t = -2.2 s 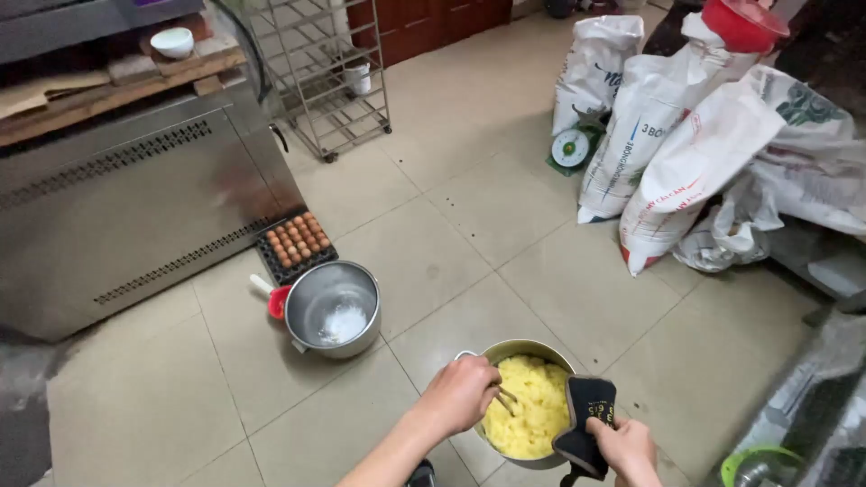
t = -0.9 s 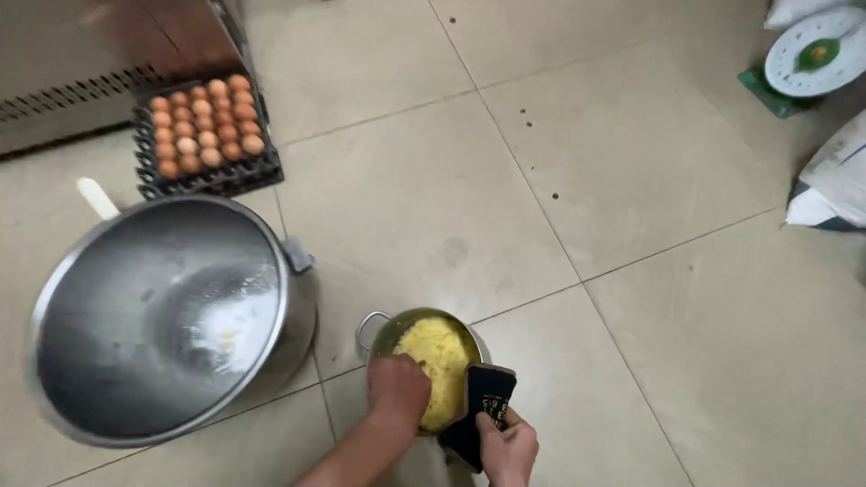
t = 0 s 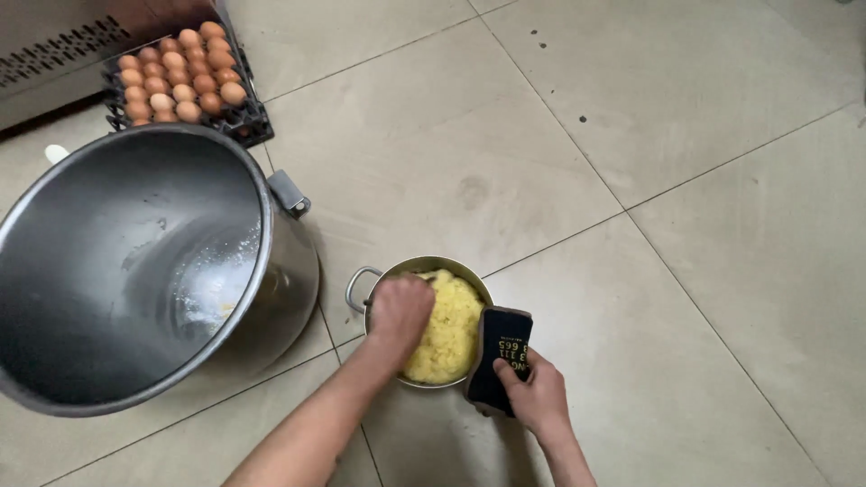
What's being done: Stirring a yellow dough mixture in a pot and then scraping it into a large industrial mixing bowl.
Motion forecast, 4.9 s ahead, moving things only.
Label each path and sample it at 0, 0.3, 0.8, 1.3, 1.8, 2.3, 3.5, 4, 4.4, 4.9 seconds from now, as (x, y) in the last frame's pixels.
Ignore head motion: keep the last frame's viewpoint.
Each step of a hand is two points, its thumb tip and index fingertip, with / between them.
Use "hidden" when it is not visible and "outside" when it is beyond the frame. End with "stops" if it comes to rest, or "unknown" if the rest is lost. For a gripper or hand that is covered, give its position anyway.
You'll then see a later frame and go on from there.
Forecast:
pair of wooden chopsticks: (428, 280) (424, 298) (419, 330) (413, 362) hidden hidden hidden hidden (440, 372) (418, 345)
black pot holder with yellow print: (499, 357) (494, 364) (497, 356) (502, 362) (496, 361) (521, 356) (493, 352) (498, 353) (498, 357) (492, 356)
left hand: (409, 293)/(408, 308) (374, 319)/(375, 330) (421, 316)/(424, 317) (403, 364)/(401, 370) (407, 292)/(412, 294) (427, 381)/(431, 391) (375, 284)/(389, 294) (443, 370)/(445, 383) (422, 387)/(419, 392) (371, 302)/(377, 301)
right hand: (500, 362)/(503, 361) (495, 371)/(500, 374) (496, 357)/(497, 357) (502, 365)/(501, 362) (497, 365)/(498, 356) (521, 352)/(508, 357) (494, 353)/(489, 343) stops

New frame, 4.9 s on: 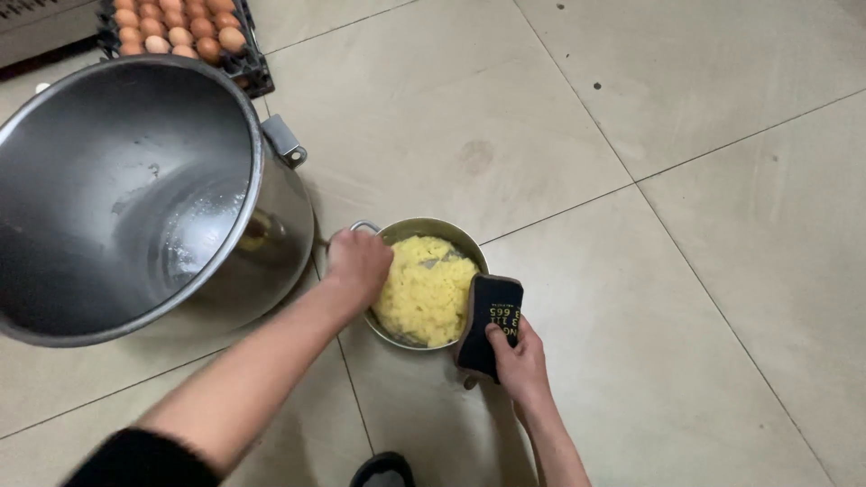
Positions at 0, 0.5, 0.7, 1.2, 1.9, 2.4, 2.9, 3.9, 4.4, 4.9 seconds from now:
small metal pot of yellow dough: (425, 283) (413, 286) (411, 297) (405, 289) (410, 292) (406, 293) (404, 298) (399, 303) (395, 309) (391, 307)
pair of wooden chopsticks: (416, 311) (394, 284) (387, 285) (369, 287) hidden hidden (380, 332) (391, 350) (397, 359) hidden
black pot holder with yellow print: (490, 325) (483, 326) (482, 326) (476, 325) (480, 325) (481, 325) (479, 330) (476, 335) (472, 337) (461, 339)
left hand: (371, 266)/(377, 266) (434, 316)/(419, 320) (354, 271)/(353, 277) (416, 288)/(416, 292) (364, 276)/(363, 281) (433, 339)/(431, 355) (369, 347)/(354, 347) (417, 337)/(408, 348) (376, 365)/(373, 373) (334, 294)/(333, 306)
right hand: (492, 324)/(489, 313) (485, 325)/(483, 320) (485, 325)/(483, 321) (478, 323)/(478, 329) (481, 322)/(476, 320) (482, 323)/(479, 323) (480, 329)/(475, 326) (476, 335)/(475, 340) (474, 337)/(473, 343) (462, 339)/(463, 343)

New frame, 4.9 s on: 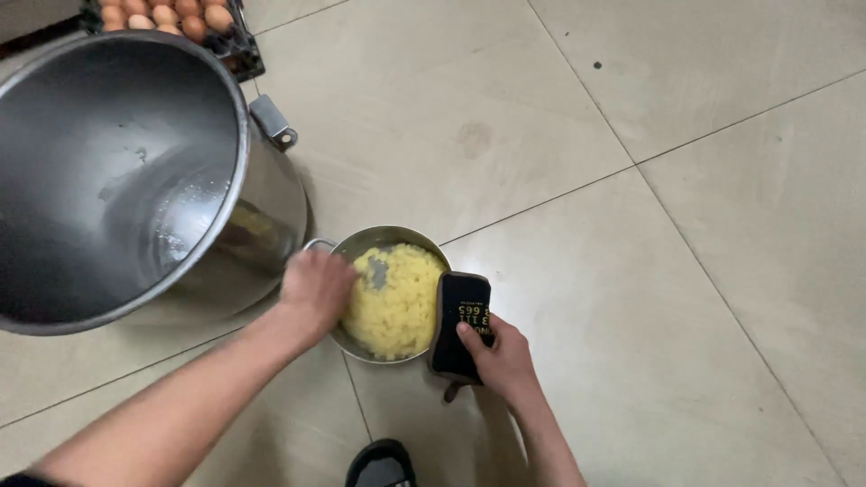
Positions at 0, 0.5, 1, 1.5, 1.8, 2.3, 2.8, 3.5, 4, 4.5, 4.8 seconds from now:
small metal pot of yellow dough: (391, 294) (404, 280) (403, 277) (409, 284) (405, 282) (403, 292) (399, 288) (402, 287) (394, 289) stops
pair of wooden chopsticks: hidden hidden hidden (397, 322) (432, 327) hidden hidden hidden hidden hidden (387, 337)
black pot holder with yellow print: (461, 325) (477, 309) (480, 314) (483, 319) (480, 315) (477, 314) (475, 313) (476, 308) (474, 311) (463, 329) (461, 329)
left hand: (334, 281)/(333, 293) (379, 273)/(389, 273) (425, 335)/(411, 345) (366, 317)/(367, 330) (417, 342)/(418, 346) (354, 280)/(359, 294) (402, 270)/(406, 283) (378, 301)/(369, 274) (406, 341)/(407, 354) (338, 299)/(334, 304) (355, 345)/(351, 350)
right hand: (462, 325)/(464, 329) (478, 308)/(473, 316) (480, 314)/(475, 315) (485, 320)/(489, 332) (482, 316)/(488, 322) (480, 316)/(484, 324) (476, 312)/(479, 320) (478, 308)/(479, 320) (476, 311)/(477, 319) (462, 329)/(462, 336) (461, 328)/(458, 336)

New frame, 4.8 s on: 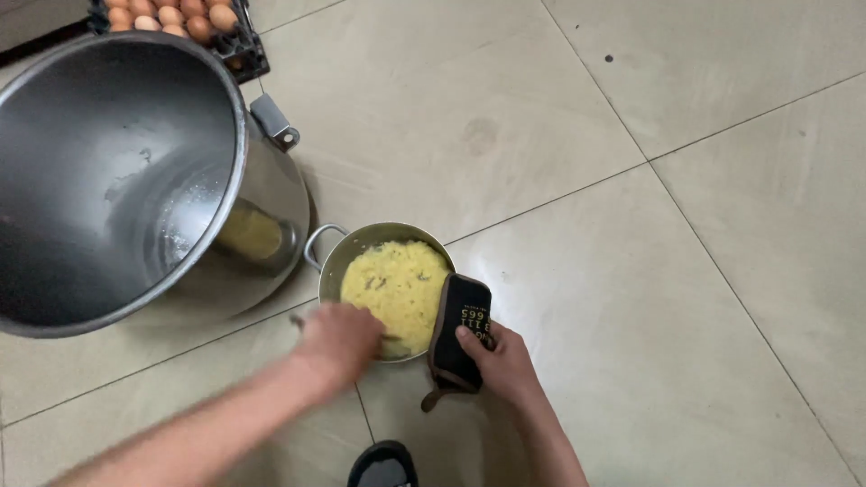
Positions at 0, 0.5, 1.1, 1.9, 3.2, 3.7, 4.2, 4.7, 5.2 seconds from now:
pair of wooden chopsticks: (386, 337) (392, 334) (400, 330) hidden hidden (392, 334) (398, 334) (404, 334) (409, 335)
black pot holder with yellow print: (460, 330) (455, 325) (474, 320) (476, 313) (468, 323) (467, 328) (465, 322) (469, 319) (483, 322)
left hand: (353, 345)/(349, 350) (342, 261)/(342, 267) (369, 325)/(370, 341) (370, 261)/(379, 260) (415, 328)/(413, 341) (368, 335)/(365, 339) (352, 256)/(352, 264) (394, 272)/(397, 270) (388, 342)/(384, 343)
right hand: (461, 329)/(457, 337) (457, 323)/(457, 331) (477, 317)/(471, 323) (479, 312)/(474, 318) (471, 319)/(464, 326) (469, 324)/(459, 328) (468, 321)/(471, 340) (471, 316)/(467, 323) (469, 314)/(484, 310)

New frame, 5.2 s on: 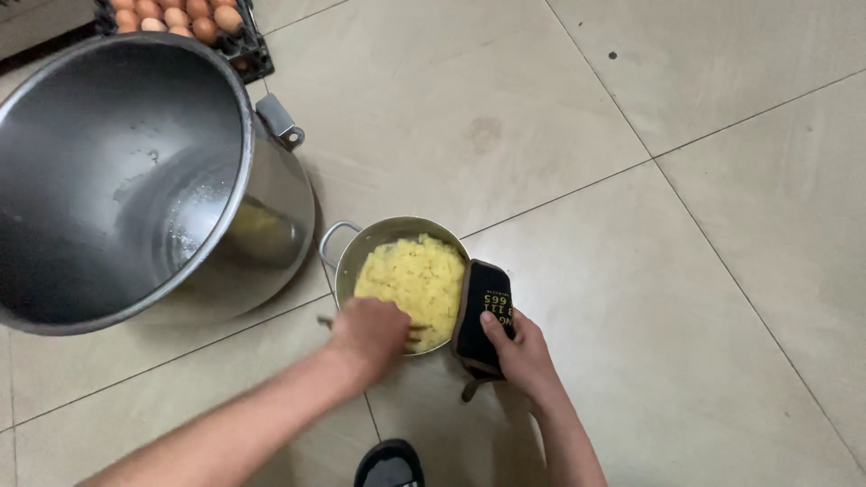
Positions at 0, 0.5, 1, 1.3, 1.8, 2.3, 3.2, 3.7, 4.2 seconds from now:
pair of wooden chopsticks: (411, 331) (389, 311) (365, 289) hidden hidden hidden hidden (426, 335) (369, 287)
left hand: (390, 339)/(387, 340) (365, 239)/(364, 242) (422, 281)/(414, 295) (366, 254)/(374, 260) (437, 314)/(423, 328) (350, 284)/(354, 295) (396, 271)/(400, 279) (407, 351)/(412, 353) (373, 296)/(344, 289)
right hand: (470, 309)/(486, 306) (474, 322)/(471, 315) (485, 319)/(478, 311) (484, 316)/(478, 306) (487, 312)/(482, 308) (485, 316)/(479, 312) (480, 316)/(475, 313) (484, 320)/(478, 318) (476, 320)/(473, 322)

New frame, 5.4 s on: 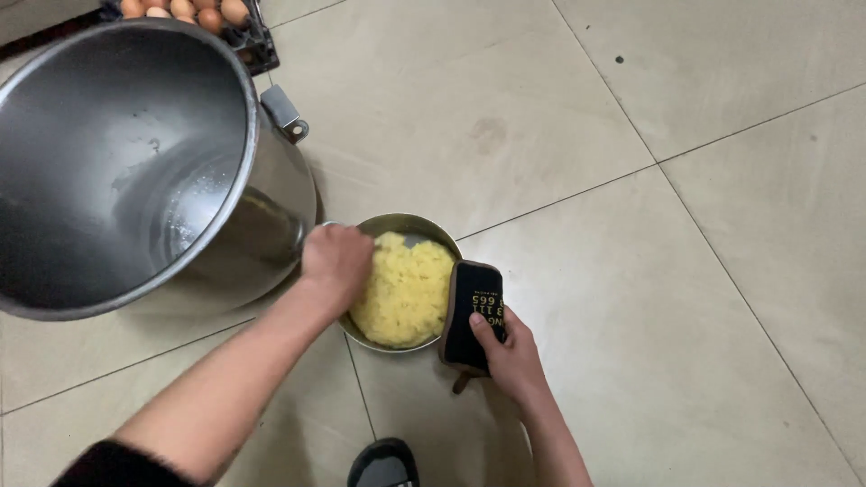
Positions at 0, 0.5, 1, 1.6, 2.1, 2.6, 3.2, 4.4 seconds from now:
small metal pot of yellow dough: (398, 283) (398, 278) (398, 275) (401, 282) (402, 281) (403, 281) (406, 280) (439, 245)
pair of wooden chopsticks: hidden hidden (429, 295) (374, 303) (333, 294) (351, 308) (353, 308) (434, 207)
black pot holder with yellow print: (472, 315) (476, 310) (476, 307) (476, 309) (479, 311) (485, 310) (491, 308) (684, 293)
left hand: (350, 272)/(353, 269) (421, 258)/(404, 275) (407, 299)/(404, 318) (352, 301)/(346, 304) (276, 306)/(300, 311) (324, 335)/(319, 337) (303, 350)/(317, 336) (378, 270)/(375, 226)
right hand: (475, 314)/(471, 318) (479, 313)/(478, 311) (479, 310)/(477, 306) (480, 311)/(477, 300) (482, 310)/(478, 309) (486, 311)/(481, 307) (492, 306)/(489, 309) (724, 291)/(678, 281)

